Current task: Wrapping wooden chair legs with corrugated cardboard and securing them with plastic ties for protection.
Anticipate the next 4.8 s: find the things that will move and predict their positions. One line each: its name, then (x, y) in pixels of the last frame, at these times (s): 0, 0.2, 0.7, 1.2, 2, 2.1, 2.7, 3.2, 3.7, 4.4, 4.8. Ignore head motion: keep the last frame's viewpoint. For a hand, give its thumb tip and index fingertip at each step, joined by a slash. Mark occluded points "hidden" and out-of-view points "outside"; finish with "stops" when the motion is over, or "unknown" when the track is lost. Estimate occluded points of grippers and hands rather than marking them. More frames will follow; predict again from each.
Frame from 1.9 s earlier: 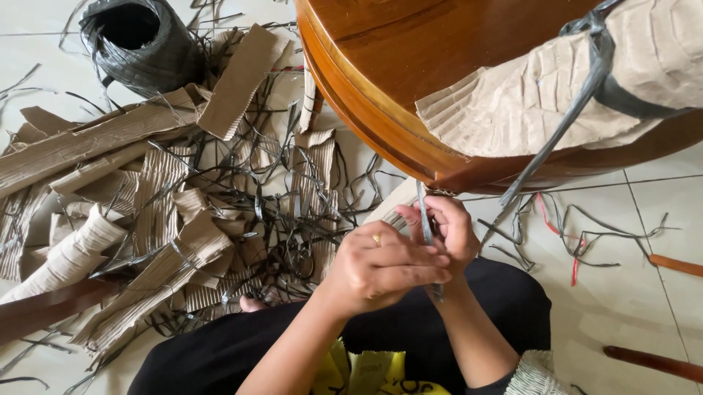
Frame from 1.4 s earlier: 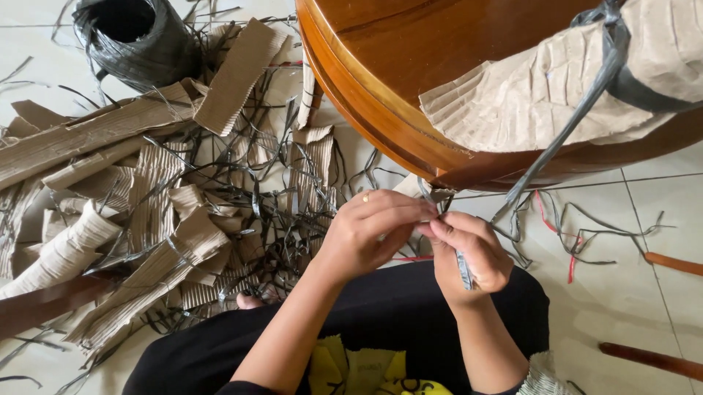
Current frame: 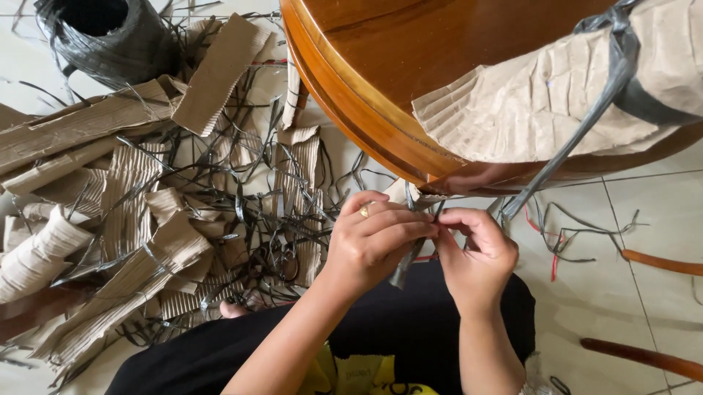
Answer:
grey plastic tie strip: (420, 225) (419, 219) (413, 217) (413, 213) (410, 205) (412, 207) (404, 204) (397, 205) (391, 201) (395, 196) (381, 188)
left hand: (426, 221)/(431, 230) (425, 231)/(431, 238) (422, 239)/(427, 244) (417, 236)/(424, 246) (376, 177)/(390, 189) (374, 177)/(386, 188) (400, 211)/(396, 208) (403, 223)/(403, 216) (394, 215)/(388, 180) (398, 212)/(373, 202) (393, 212)/(384, 209)
right hand: (430, 216)/(439, 217) (441, 204)/(438, 213) (430, 211)/(420, 219) (432, 219)/(424, 221) (438, 238)/(433, 239) (445, 235)/(437, 233) (442, 240)/(442, 245) (407, 232)/(402, 234) (410, 208)/(405, 212) (417, 211)/(420, 211) (414, 207)/(403, 207)

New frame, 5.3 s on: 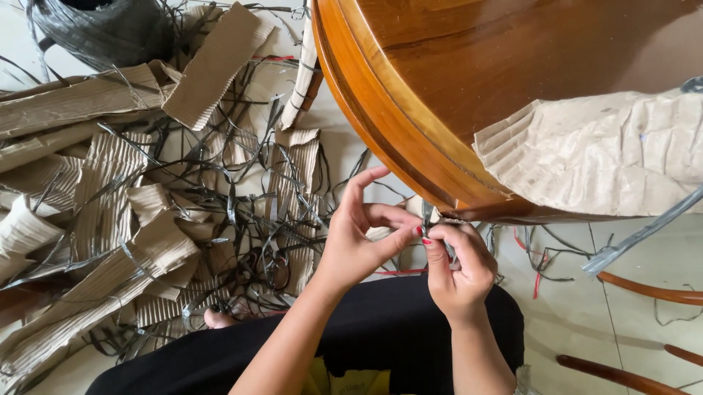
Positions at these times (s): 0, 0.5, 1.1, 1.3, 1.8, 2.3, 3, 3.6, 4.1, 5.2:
grey plastic tie strip: (426, 217) (427, 221) (438, 226) (440, 229) (444, 209) stops
dark plastic tie strip: hidden hidden hidden hidden hidden hidden hidden hidden (325, 260) (499, 373)
left hand: (419, 232)/(387, 169) (410, 234)/(391, 175) (409, 227)/(384, 197) (408, 223)/(379, 203) (370, 286)/(363, 288) (411, 370)/(411, 365) (405, 349)/(401, 353) unknown
right hand: (427, 230)/(426, 233) (441, 233)/(451, 223) (479, 226)/(477, 229) (489, 226)/(487, 233) (393, 288)/(383, 283) (302, 259)/(295, 248) (314, 256)/(309, 252) (284, 271)/(277, 262) (360, 290)/(357, 278) outside/(548, 374)

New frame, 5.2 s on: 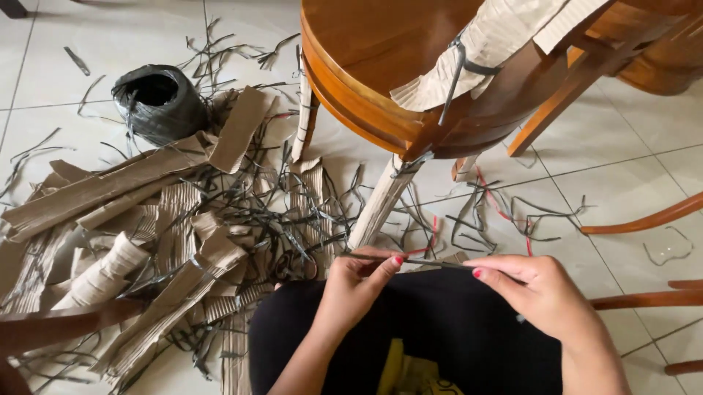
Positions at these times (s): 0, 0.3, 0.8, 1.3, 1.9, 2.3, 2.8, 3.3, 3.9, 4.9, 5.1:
dark plastic tie strip: (428, 262) (351, 260) (380, 201) (361, 198) (360, 186) (357, 186) (356, 187) (365, 197) (368, 197) (378, 194) (375, 194)
left hand: (397, 261)/(403, 259) (354, 236)/(360, 227) (350, 176)/(367, 187) (335, 193)/(343, 185) (364, 202)/(373, 201) (365, 205)/(369, 201) (356, 187)/(362, 182) (353, 197)/(354, 201) (359, 203)/(360, 211) (377, 192)/(381, 194) (379, 191)/(380, 193)
right hand: (482, 278)/(472, 265) (478, 217)/(476, 215) (405, 191)/(404, 203) (397, 197)/(406, 213) (382, 216)/(380, 216) (373, 209)/(380, 193) (368, 196)/(361, 201) (377, 206)/(375, 210) (391, 201)/(395, 200) (384, 201)/(382, 205) (378, 208)/(372, 210)

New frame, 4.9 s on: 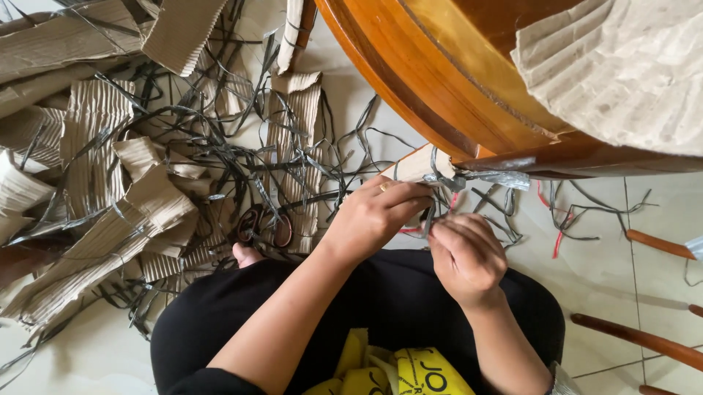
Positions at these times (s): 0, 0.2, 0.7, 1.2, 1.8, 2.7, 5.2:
dark plastic tie strip: (426, 204) (422, 205) (430, 201) (427, 198) (410, 190) (413, 188) (389, 171)
left hand: (426, 202)/(430, 203) (429, 201)/(429, 202) (420, 200)/(422, 202) (420, 200)/(424, 198) (409, 223)/(402, 213) (408, 192)/(400, 177) (416, 317)/(408, 309)
right hand: (433, 216)/(429, 223) (425, 231)/(415, 233) (438, 199)/(435, 191) (441, 196)/(437, 196) (433, 203)/(424, 208) (418, 202)/(418, 199) (379, 253)/(380, 247)

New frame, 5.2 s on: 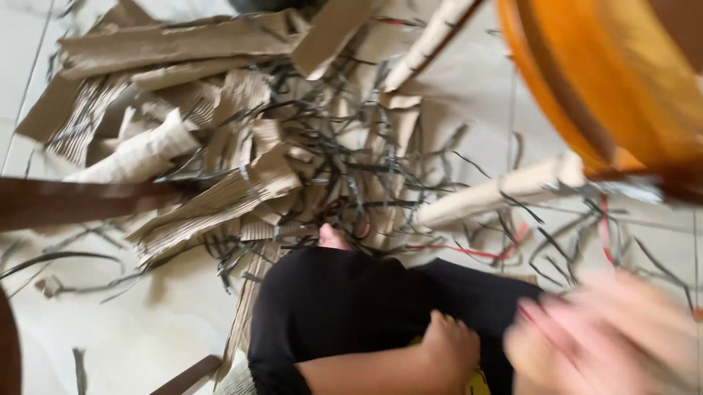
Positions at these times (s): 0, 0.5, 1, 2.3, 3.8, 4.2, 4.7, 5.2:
dark plastic tie strip: hidden hidden (352, 189) (472, 225) (459, 225) stops
right hand: (495, 264)/(502, 258) (333, 194)/(336, 171) (382, 193)/(380, 192) (525, 243)/(521, 239) (465, 245)/(473, 229) (469, 237)/(461, 240) (472, 243)/(465, 242) (477, 238)/(471, 233)

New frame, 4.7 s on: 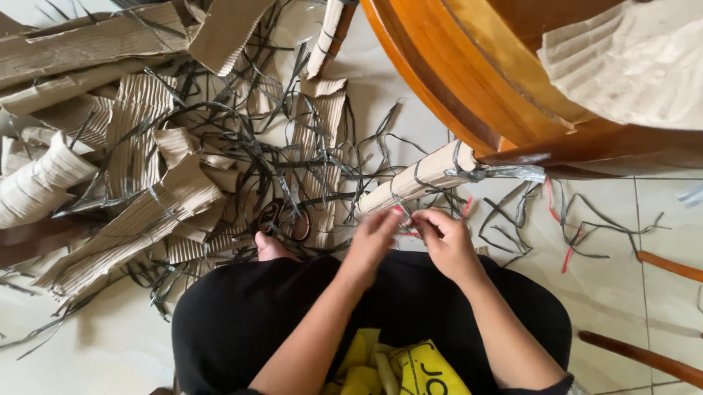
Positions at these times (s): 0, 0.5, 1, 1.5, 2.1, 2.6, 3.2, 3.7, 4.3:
left hand: (403, 211)/(394, 208) (389, 215)/(401, 235) (385, 203)/(396, 226) (410, 206)/(410, 203) (413, 206)/(412, 205) (416, 204)/(412, 203) (412, 205)/(409, 207) (411, 210)/(409, 209) (411, 207)/(413, 204)
right hand: (417, 221)/(410, 221) (422, 214)/(416, 210) (423, 196)/(425, 199) (432, 211)/(429, 214) (416, 224)/(425, 232) (415, 210)/(419, 209) (418, 207)/(417, 200) (418, 207)/(419, 202) (424, 205)/(419, 204)

